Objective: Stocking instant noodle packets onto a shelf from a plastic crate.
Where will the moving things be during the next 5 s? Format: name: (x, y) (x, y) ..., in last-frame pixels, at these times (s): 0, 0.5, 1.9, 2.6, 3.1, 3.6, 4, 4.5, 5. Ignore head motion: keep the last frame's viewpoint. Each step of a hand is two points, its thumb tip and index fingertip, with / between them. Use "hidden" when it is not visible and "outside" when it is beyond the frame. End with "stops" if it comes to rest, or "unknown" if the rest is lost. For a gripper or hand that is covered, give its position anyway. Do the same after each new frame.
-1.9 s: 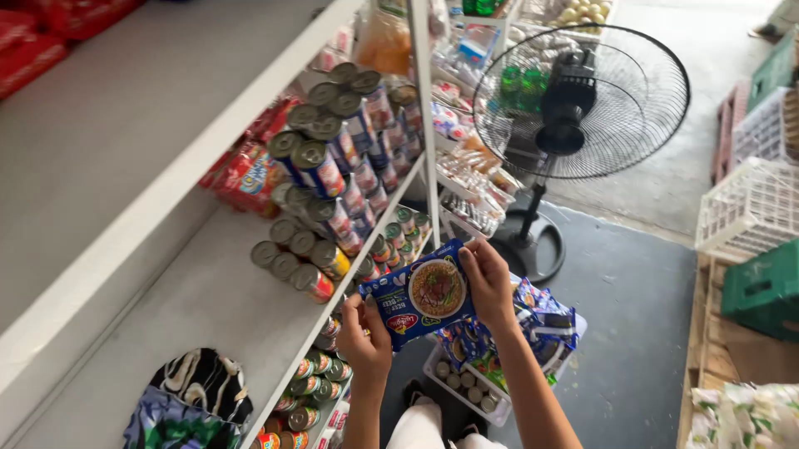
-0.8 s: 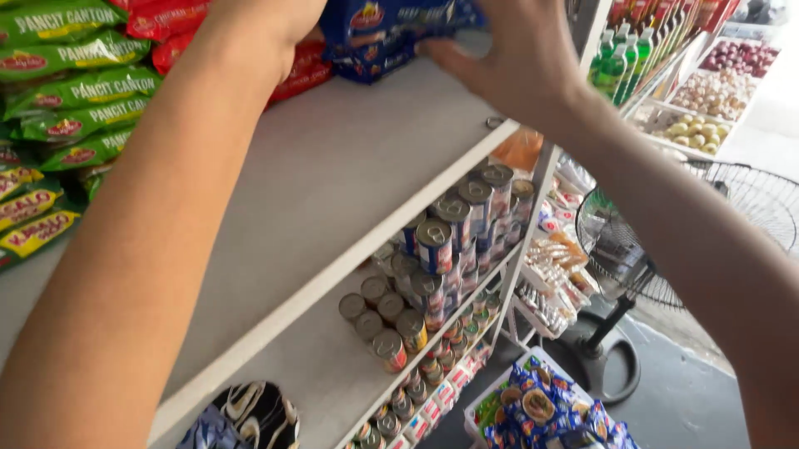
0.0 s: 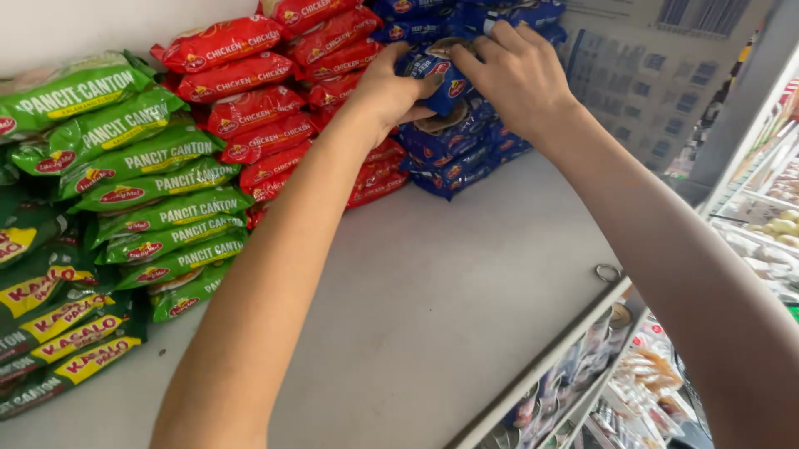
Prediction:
blue beef noodle packet: (439, 72) (441, 94) (455, 96) (457, 99) (443, 103) (451, 100) (451, 98) (460, 104) (454, 95)
left hand: (442, 81)/(410, 42) (429, 108)/(423, 81) (472, 133)/(444, 79) (462, 174)/(448, 69) (408, 154)/(424, 84) (415, 146)/(440, 82) (385, 131)/(422, 67) (412, 140)/(447, 75) (443, 118)/(434, 65)
right hand: (487, 76)/(457, 47) (486, 108)/(449, 74) (481, 104)/(468, 68) (469, 128)/(460, 69) (460, 125)/(454, 81) (463, 115)/(459, 70) (484, 100)/(487, 66) (498, 124)/(465, 75) (488, 110)/(472, 68)

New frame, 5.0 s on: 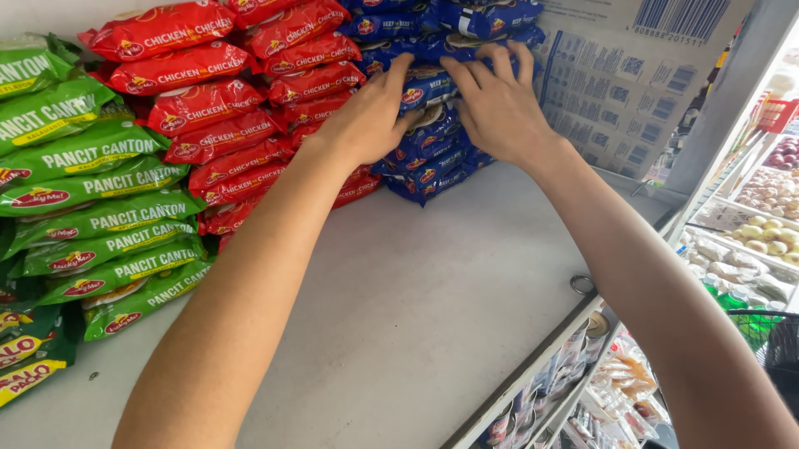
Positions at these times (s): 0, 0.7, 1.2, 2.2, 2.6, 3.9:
blue beef noodle packet: (427, 87) (450, 49) (426, 78) (416, 80) (425, 89) hidden
left hand: (415, 113)/(405, 54) (412, 63)/(412, 24) (418, 103)/(420, 57) (390, 113)/(393, 68) (364, 119)/(394, 67) unknown
right hand: (463, 106)/(446, 58) (463, 60)/(480, 29) (434, 98)/(454, 55) (452, 94)/(433, 58) (482, 103)/(463, 58) outside

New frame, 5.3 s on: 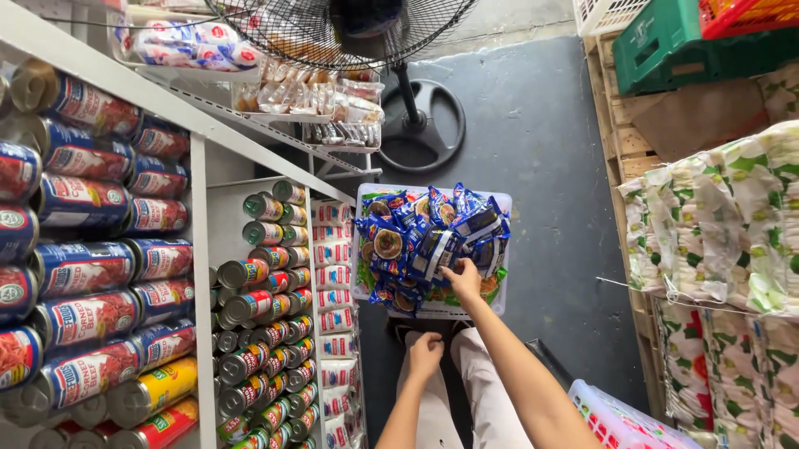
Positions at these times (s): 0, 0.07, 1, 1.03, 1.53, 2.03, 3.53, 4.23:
blue beef noodle packet: (433, 254) (435, 255) (452, 303) (456, 310) (453, 342) (432, 373) hidden hidden
left hand: (441, 339)/(440, 332) (439, 330)/(439, 322) (435, 318)/(428, 287) (436, 327)/(430, 295) (392, 354)/(400, 347) (353, 386)/(357, 382) unknown
right hand: (442, 267)/(456, 261) (442, 267)/(456, 262) (484, 337)/(489, 304) (488, 334)/(495, 298) (493, 310)/(488, 308) (479, 326)/(467, 328) unknown

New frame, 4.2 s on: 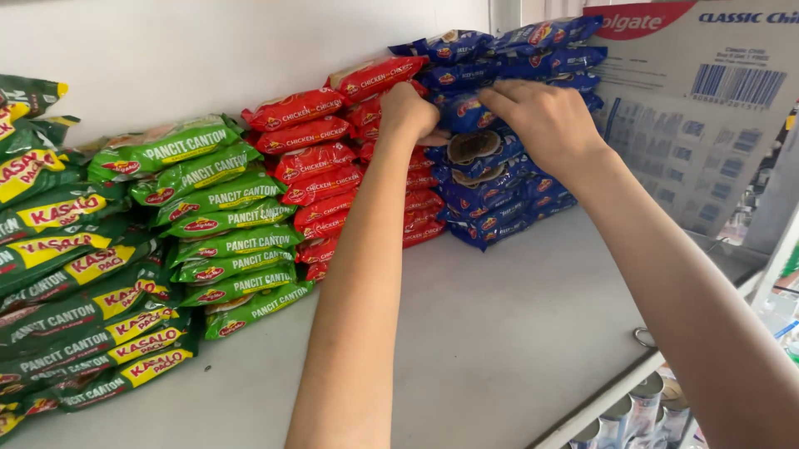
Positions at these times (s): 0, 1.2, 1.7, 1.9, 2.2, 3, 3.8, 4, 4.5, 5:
blue beef noodle packet: (472, 110) (466, 118) (480, 122) (489, 129) (490, 130) (499, 123) (509, 139) (517, 132) stops
left hand: (432, 109)/(423, 104) (427, 103)/(435, 101) (494, 117)/(487, 104) (492, 163)/(485, 100) (490, 160)/(486, 98) (500, 160)/(483, 82) (496, 193)/(497, 84) unknown
right hand: (512, 107)/(483, 89) (513, 135)/(486, 96) (523, 138)/(499, 96) (529, 139)/(503, 101) (529, 143)/(511, 101) (551, 124)/(536, 87) (550, 155)/(536, 102) (586, 179)/(579, 123) outside outside

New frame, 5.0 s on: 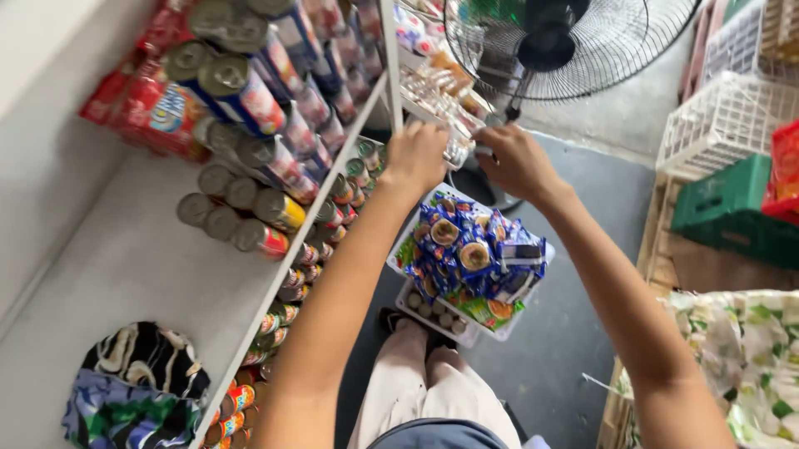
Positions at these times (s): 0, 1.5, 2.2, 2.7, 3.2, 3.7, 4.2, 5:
blue beef noodle packet: (473, 257) (452, 253) (466, 239) (422, 262) outside hidden outside outside
left hand: (437, 161)/(440, 149) (431, 262)/(419, 256) (419, 230)/(429, 240) (363, 258)/(358, 247) outside unknown
right hand: (479, 156)/(473, 140) (473, 246)/(468, 250) (506, 209)/(495, 203) (470, 215)/(474, 226) (240, 382)/(166, 296) unknown

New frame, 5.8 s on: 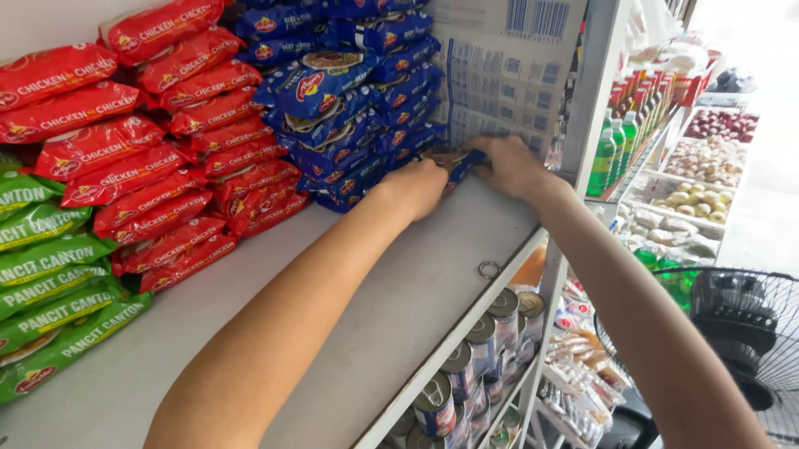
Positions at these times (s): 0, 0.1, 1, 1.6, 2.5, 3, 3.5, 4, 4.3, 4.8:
blue beef noodle packet: (452, 162) (451, 163) hidden hidden hidden hidden hidden (480, 161) stops
left hand: (444, 191)/(436, 182) (434, 189)/(437, 181) (660, 302)/(672, 301) outside outside outside outside outside outside outside
right hand: (480, 170)/(466, 145) (480, 173)/(465, 148) (688, 330)/(689, 320) outside outside outside outside outside outside outside

